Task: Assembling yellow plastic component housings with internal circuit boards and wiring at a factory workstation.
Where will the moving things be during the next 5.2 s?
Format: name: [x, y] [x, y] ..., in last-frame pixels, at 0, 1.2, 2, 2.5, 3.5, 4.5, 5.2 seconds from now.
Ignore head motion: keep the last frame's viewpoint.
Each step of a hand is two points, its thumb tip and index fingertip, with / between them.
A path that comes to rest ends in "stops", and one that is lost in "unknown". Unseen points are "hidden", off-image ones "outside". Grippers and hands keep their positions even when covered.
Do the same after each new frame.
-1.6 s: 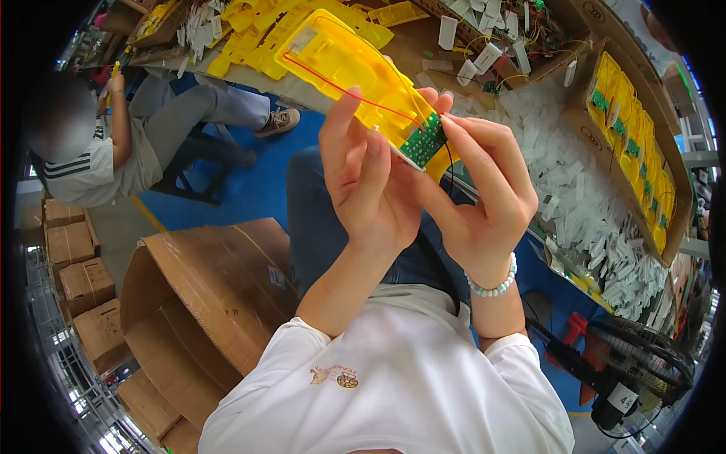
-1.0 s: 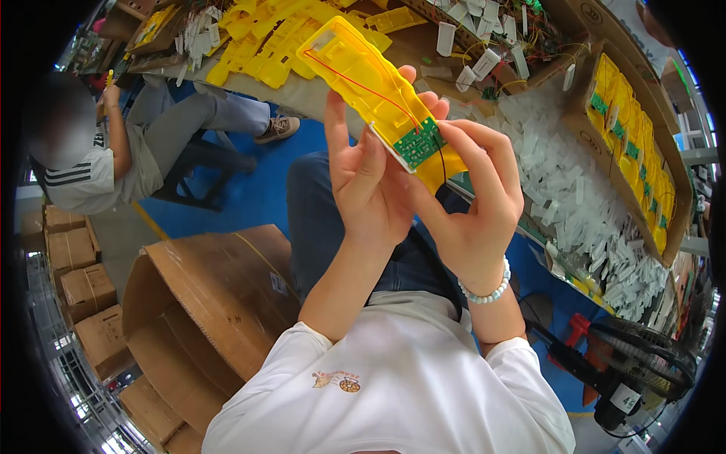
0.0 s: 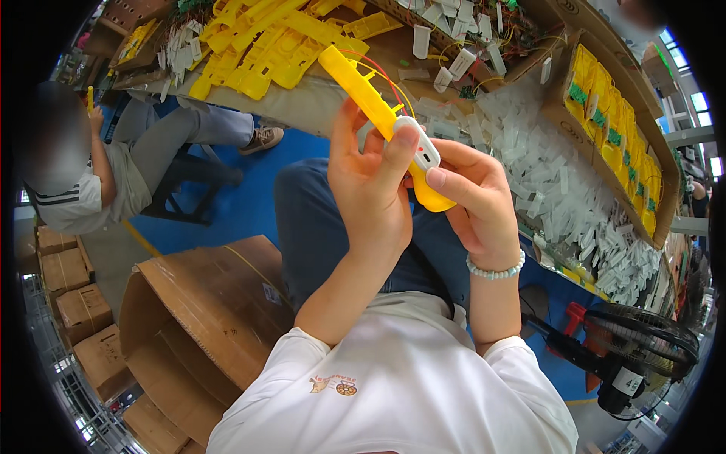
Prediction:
yellow plastic housing with circuit board: [386, 123] [380, 121] [377, 126] [385, 166] [377, 138] [641, 166] hidden
left hand: [408, 125]/[372, 91] [401, 168]/[389, 84] [405, 185]/[391, 94] [432, 255]/[402, 113] [341, 142]/[360, 98] [274, 201]/[271, 190] [113, 236]/[107, 231]
right hand: [433, 176]/[413, 143] [434, 185]/[461, 138] [436, 183]/[446, 137] [437, 209]/[455, 144] [410, 206]/[443, 126] [635, 187]/[647, 193] [580, 31]/[581, 20]

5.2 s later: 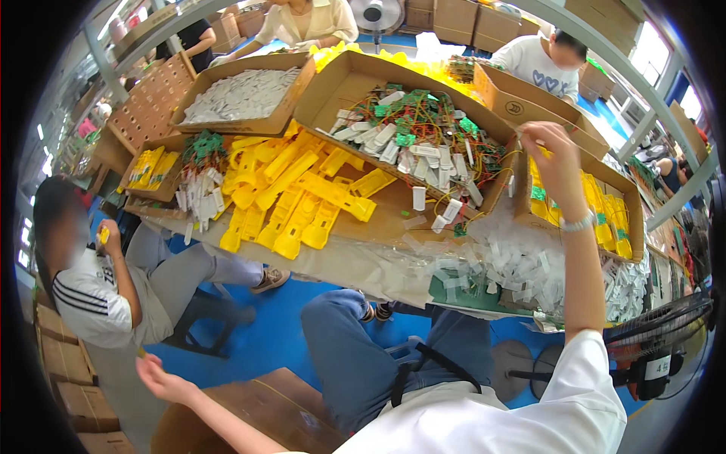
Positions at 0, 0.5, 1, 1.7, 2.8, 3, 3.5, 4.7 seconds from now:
yellow plastic housing: [337, 195] [337, 195] [337, 195] [337, 195] [337, 195] [331, 191] [328, 221] [364, 263]
green circuit board with wires: hidden hidden hidden [419, 208] [446, 315] [474, 313] [416, 283] [376, 313]
left hand: [150, 364]/[142, 358] [74, 396]/[65, 385] [213, 442]/[206, 435] [244, 438]/[218, 420] [365, 242]/[346, 231] [355, 199]/[315, 189] [336, 263]/[309, 219] [355, 317]/[338, 288]
right hand: [528, 142]/[527, 131] [452, 132]/[454, 120] [456, 103]/[461, 105] [444, 221]/[437, 213] [457, 313]/[458, 304] [482, 314]/[486, 304] [433, 279]/[430, 272] [390, 304]/[385, 270]

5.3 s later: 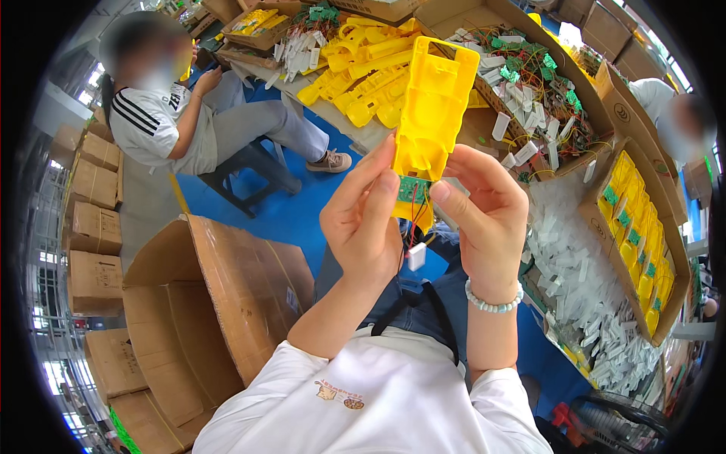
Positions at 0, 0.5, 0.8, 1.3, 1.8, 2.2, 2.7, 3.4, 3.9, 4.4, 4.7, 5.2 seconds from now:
yellow plastic housing: [431, 131] [433, 141] [445, 143] [423, 143] [415, 146] [415, 163] [453, 207] [466, 225] [450, 227] [435, 216] [439, 209] [420, 208]
green circuit board with wires: [414, 190] [416, 194] [435, 193] [429, 172] [419, 180] [410, 204] [430, 249] [443, 269] [430, 266] [420, 252] [426, 244] [412, 241]
left hand: [389, 180]/[386, 141] [387, 180]/[394, 148] [409, 179]/[407, 143] [408, 162]/[411, 112] [398, 169]/[410, 120] [399, 171]/[414, 141] [426, 219]/[446, 188] [434, 232]/[465, 210] [428, 233]/[452, 212] [416, 227]/[419, 206] [420, 230]/[416, 204] [411, 228]/[415, 194]
right hand: [432, 191]/[443, 148] [438, 198]/[449, 157] [458, 193]/[463, 154] [445, 252]/[442, 239] [430, 291]/[422, 278] [496, 212]/[502, 201] [494, 187]/[518, 178] [495, 181]/[502, 150] [452, 197]/[450, 184] [453, 219]/[440, 191] [441, 205]/[438, 187] [423, 199]/[421, 173]

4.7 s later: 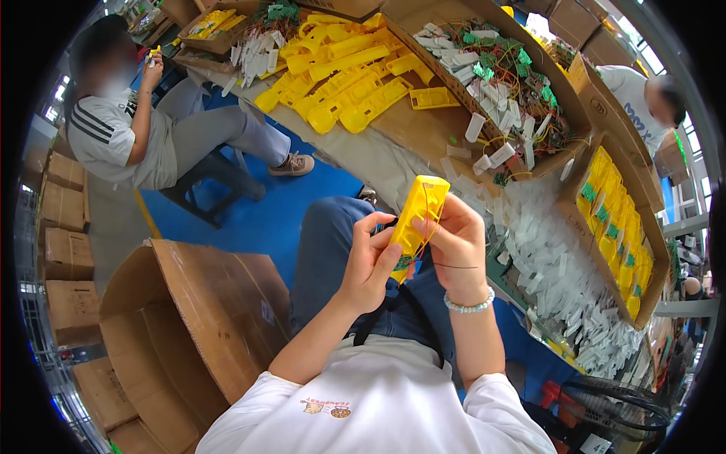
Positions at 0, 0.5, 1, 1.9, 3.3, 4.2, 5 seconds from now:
yellow plastic housing: [415, 225] [395, 223] [343, 230] [326, 221] [420, 211] [415, 190] [405, 184]
green circuit board with wires: [403, 262] [388, 258] [341, 248] [330, 235] [424, 248] hidden [420, 215]
white oval plastic cover: hidden hidden hidden outside [444, 261] [430, 223] [406, 213]
left hand: [395, 247]/[389, 218] [386, 244]/[387, 206] [331, 231]/[351, 226] [313, 222]/[332, 213] [402, 200]/[424, 163] [402, 189]/[403, 154] [393, 186]/[405, 159]
right hand: [417, 222]/[413, 200] [397, 214]/[393, 186] [407, 1]/outside outside [458, 265]/[467, 239] [435, 222]/[439, 211] [438, 228]/[452, 201]

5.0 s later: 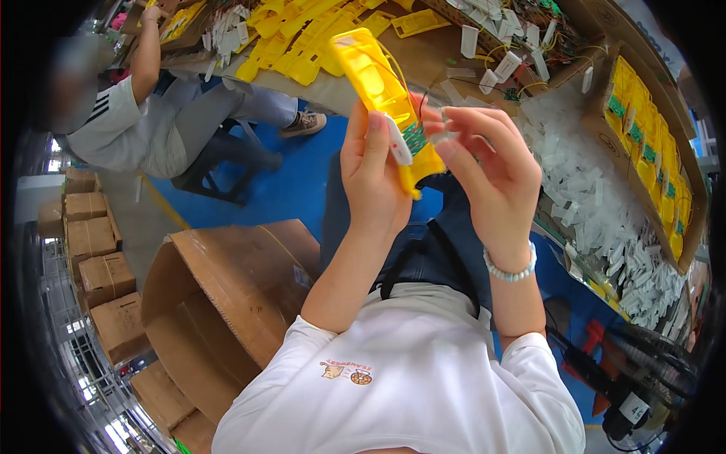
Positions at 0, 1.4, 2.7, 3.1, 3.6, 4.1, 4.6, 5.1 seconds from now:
yellow plastic housing: [388, 108] [696, 203] hidden hidden hidden hidden hidden hidden
green circuit board with wires: [414, 140] [692, 221] hidden hidden hidden hidden hidden hidden
white oval plastic cover: [397, 140] [690, 209] hidden hidden hidden hidden hidden hidden
green circuit board with wires: hidden hidden outside hidden [640, 32] [624, 64] [580, 65] [452, 68]
left hand: [371, 112]/[385, 81] [242, 132]/[248, 105] [187, 297]/[185, 295] [221, 294]/[220, 292] [218, 307]/[217, 304] [218, 308]/[218, 305] [214, 319]/[215, 315] [213, 367]/[211, 365]
right hand: [436, 150]/[446, 115] [684, 214]/[689, 225] outside unknown

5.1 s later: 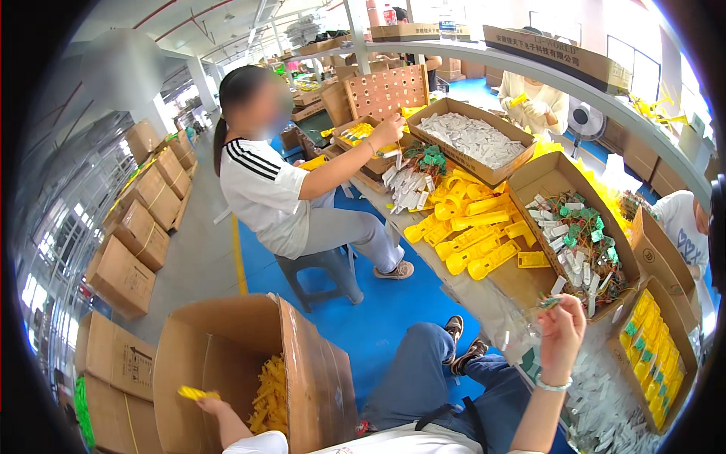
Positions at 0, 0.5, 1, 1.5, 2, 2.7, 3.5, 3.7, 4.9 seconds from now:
green circuit board with wires: [549, 303] [538, 301] [539, 333] [519, 326] [505, 326] [528, 338] [514, 337] [514, 341] [525, 343]
yellow plastic housing: [198, 394] [352, 221] [519, 279] [492, 276] [511, 298] [524, 304] [525, 306] [527, 309] [536, 318]
left hand: [193, 397]/[191, 393] [380, 290]/[377, 266] [527, 339]/[530, 325] [504, 323]/[505, 312] [493, 314]/[499, 291] [502, 323]/[507, 300] [507, 328]/[511, 306] [505, 329]/[511, 307] [517, 330]/[526, 315]
right hand: [559, 305]/[560, 295] [549, 307]/[550, 297] [548, 341]/[549, 328] [532, 330]/[531, 321] [519, 329]/[517, 324] [539, 339]/[538, 335] [526, 335]/[529, 328] [529, 335]/[533, 318] [538, 340]/[541, 326]

